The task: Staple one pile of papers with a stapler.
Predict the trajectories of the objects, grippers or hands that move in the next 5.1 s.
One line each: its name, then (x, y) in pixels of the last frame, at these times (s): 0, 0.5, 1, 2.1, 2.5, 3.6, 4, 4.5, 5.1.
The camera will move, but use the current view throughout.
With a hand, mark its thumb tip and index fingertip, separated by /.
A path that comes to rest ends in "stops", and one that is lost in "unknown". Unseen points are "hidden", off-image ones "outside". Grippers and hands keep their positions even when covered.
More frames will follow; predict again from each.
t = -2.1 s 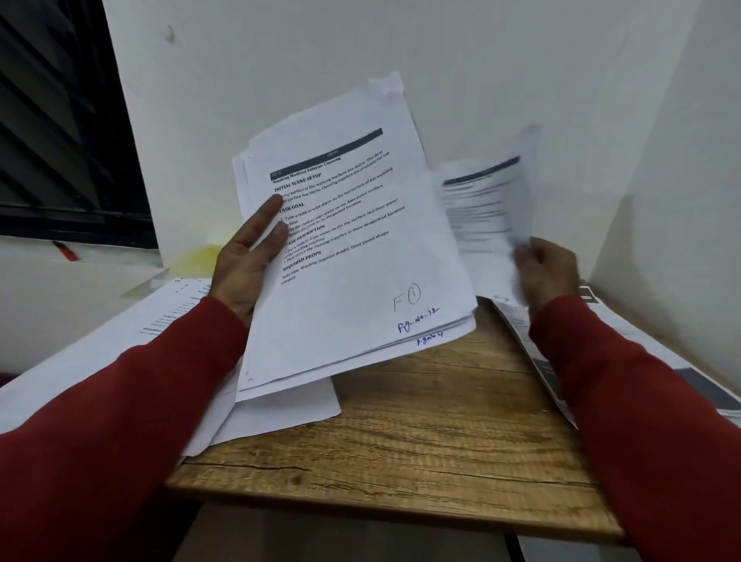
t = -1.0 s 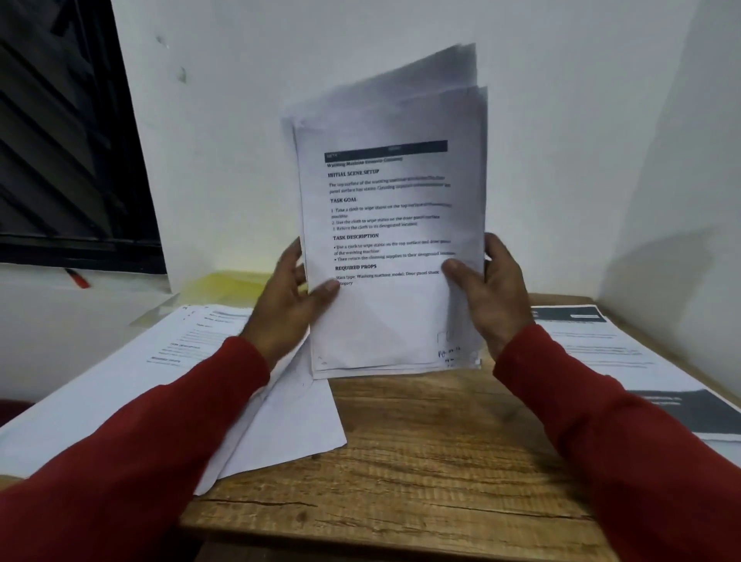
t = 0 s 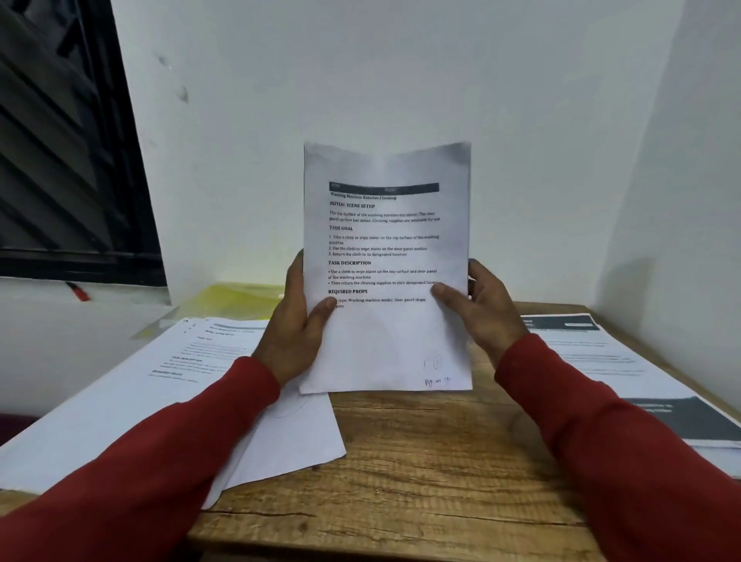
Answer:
paper stack with dark header and blue handwriting: (387, 269) (432, 381) (442, 389) (436, 388) (471, 384) (472, 398) stops
paper stack with circled page numbers: (156, 388) (156, 388) (156, 388) (156, 388) (238, 418) hidden (255, 323) (162, 486) (222, 363)
left hand: (333, 301)/(306, 253) (388, 373)/(368, 355) (259, 323)/(246, 321) (164, 381)/(149, 356) (165, 379)/(155, 366) (180, 374)/(176, 340) (224, 297)/(243, 289) (157, 414)/(108, 384) (212, 284)/(214, 226)
right hand: (436, 287)/(437, 266) (508, 347)/(502, 334) (537, 300)/(541, 305) (364, 419)/(347, 396) (388, 414)/(389, 383) (392, 348)/(387, 333) (358, 311)/(354, 290) (332, 384)/(327, 353) (346, 337)/(330, 320)

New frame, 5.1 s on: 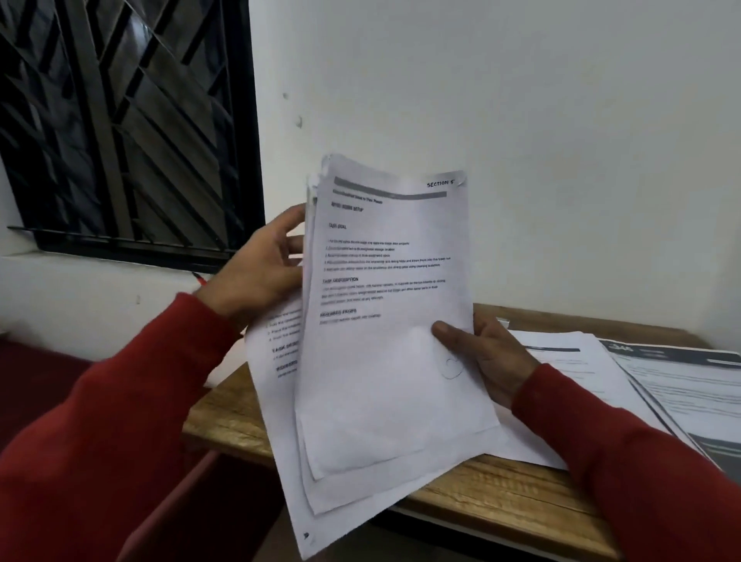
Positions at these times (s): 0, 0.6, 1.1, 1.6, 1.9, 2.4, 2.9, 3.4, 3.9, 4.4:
paper stack with circled page numbers: (388, 324) (427, 273) (444, 282) (439, 283) (447, 264) (448, 278) (450, 275) (445, 258) (443, 249) (428, 235)
left hand: (339, 277)/(342, 232) (383, 279)/(380, 261) (411, 293)/(412, 291) (411, 290)/(423, 293) (404, 280)/(414, 280) (401, 284)/(411, 285) (410, 285)/(417, 285) (407, 283)/(411, 281) (407, 281)/(417, 276) (394, 269)/(405, 265)
right hand: (436, 331)/(421, 316) (473, 289)/(496, 247) (484, 306)/(496, 289) (571, 273)/(566, 296) (653, 285)/(648, 305) (512, 292)/(500, 288) (518, 295)/(524, 297) (677, 276)/(673, 286) (561, 293)/(559, 284) (537, 304)/(536, 296)

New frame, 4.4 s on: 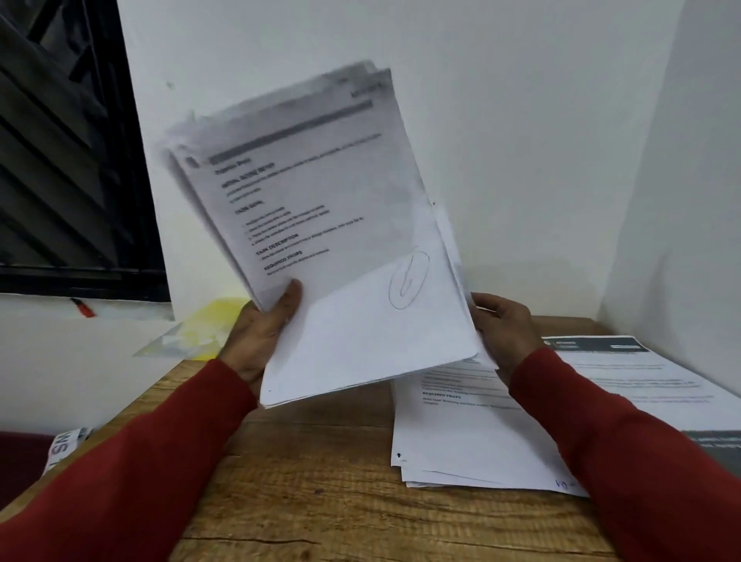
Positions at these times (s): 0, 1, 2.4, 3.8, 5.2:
paper stack with circled page numbers: (338, 241) (372, 293) (364, 289) (365, 302) (396, 307)
left hand: (298, 283)/(313, 277) (320, 304)/(333, 306) (313, 299)/(326, 298) (321, 309)/(320, 303) (322, 303)/(339, 317)
right hand: (461, 308)/(459, 299) (438, 303)/(446, 305) (445, 284)/(429, 291) (444, 306)/(446, 307) (454, 295)/(459, 281)

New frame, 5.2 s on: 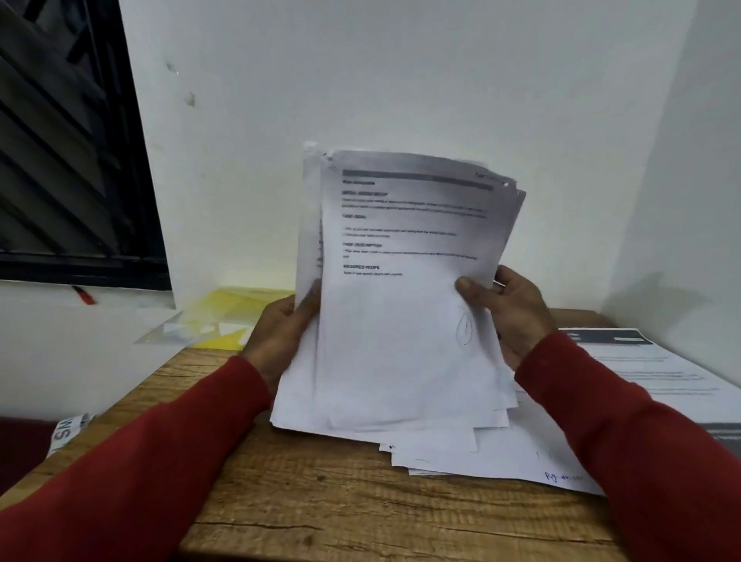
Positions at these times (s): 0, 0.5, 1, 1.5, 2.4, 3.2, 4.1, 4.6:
paper stack with circled page numbers: (399, 295) (369, 301) (390, 325) (387, 311) (319, 282) (308, 359) (302, 406) (303, 408)
left hand: (325, 290)/(342, 305) (327, 303)/(327, 267) (319, 274)/(348, 288) (336, 294)/(312, 234) (241, 227)/(212, 202) (245, 330)/(236, 293) (253, 369)/(241, 355) (249, 325)/(225, 325)

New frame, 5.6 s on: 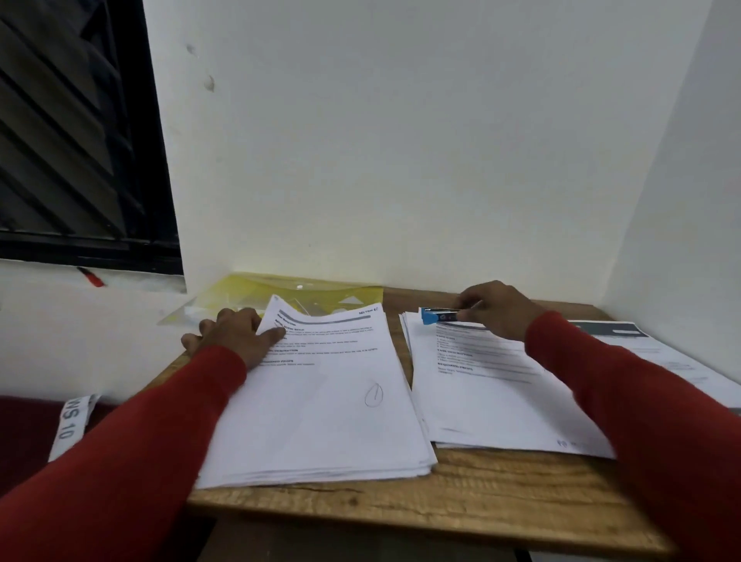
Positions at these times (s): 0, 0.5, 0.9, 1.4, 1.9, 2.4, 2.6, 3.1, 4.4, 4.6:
paper stack with circled page numbers: (324, 388) (321, 363) (322, 241) (328, 264) (339, 274) (326, 268) (326, 268) (315, 265) (342, 271) (340, 235)
small blue and silver stapler: (449, 316) (485, 372) (479, 372) stops
left hand: (281, 327)/(254, 337) (283, 289)/(280, 286) (239, 157)/(233, 155) (261, 219)/(248, 205) (275, 218)/(274, 196) (263, 228)/(260, 203) (251, 189)/(257, 175) (203, 94)/(235, 98) (287, 274)/(288, 265) (277, 262)/(276, 247)
right hand: (458, 316)/(456, 313) (443, 346)/(447, 317) (398, 215)/(400, 202) (394, 254)/(387, 234) (433, 119)/(420, 124) (433, 137)/(407, 136) (428, 132)/(406, 127) (424, 131)/(398, 128) (392, 259)/(385, 250) (387, 257)/(381, 246)

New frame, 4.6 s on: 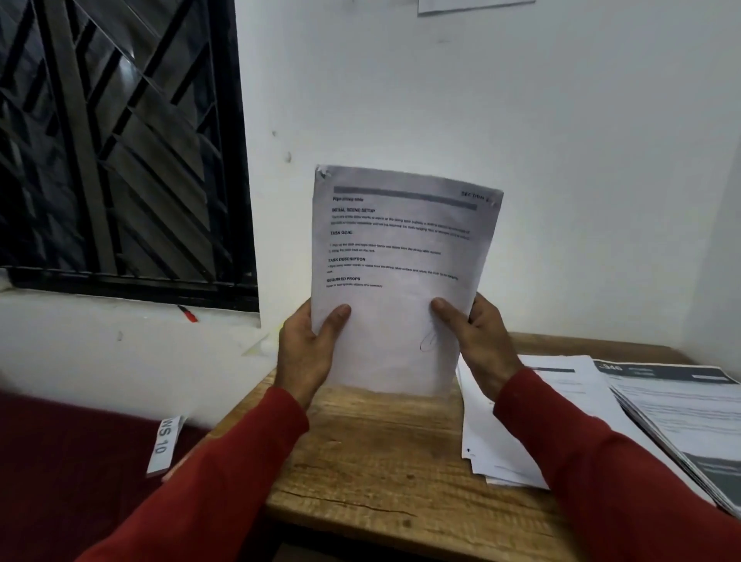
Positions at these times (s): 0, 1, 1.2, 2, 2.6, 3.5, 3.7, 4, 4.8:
paper stack with circled page numbers: (396, 282) (381, 357) (382, 365) (368, 388) (371, 392) (378, 401) stops
small blue and silver stapler: (527, 411) (527, 411) (527, 411) (527, 411) (481, 345) (359, 288) (360, 292) (357, 292) (356, 301)
left hand: (344, 305)/(342, 293) (319, 276)/(330, 285) (316, 289)/(328, 292) (325, 310)/(332, 315) (331, 308)/(338, 315) (343, 311)/(349, 320) (344, 311)/(349, 320) (345, 310)/(349, 319) (346, 316)/(350, 328)
right hand: (437, 301)/(432, 291) (420, 355)/(413, 353) (422, 363)/(412, 360) (486, 393)/(486, 378) (481, 356)/(469, 339) (369, 297)/(362, 283) (369, 301)/(360, 286) (366, 300)/(360, 290) (368, 297)/(361, 294)

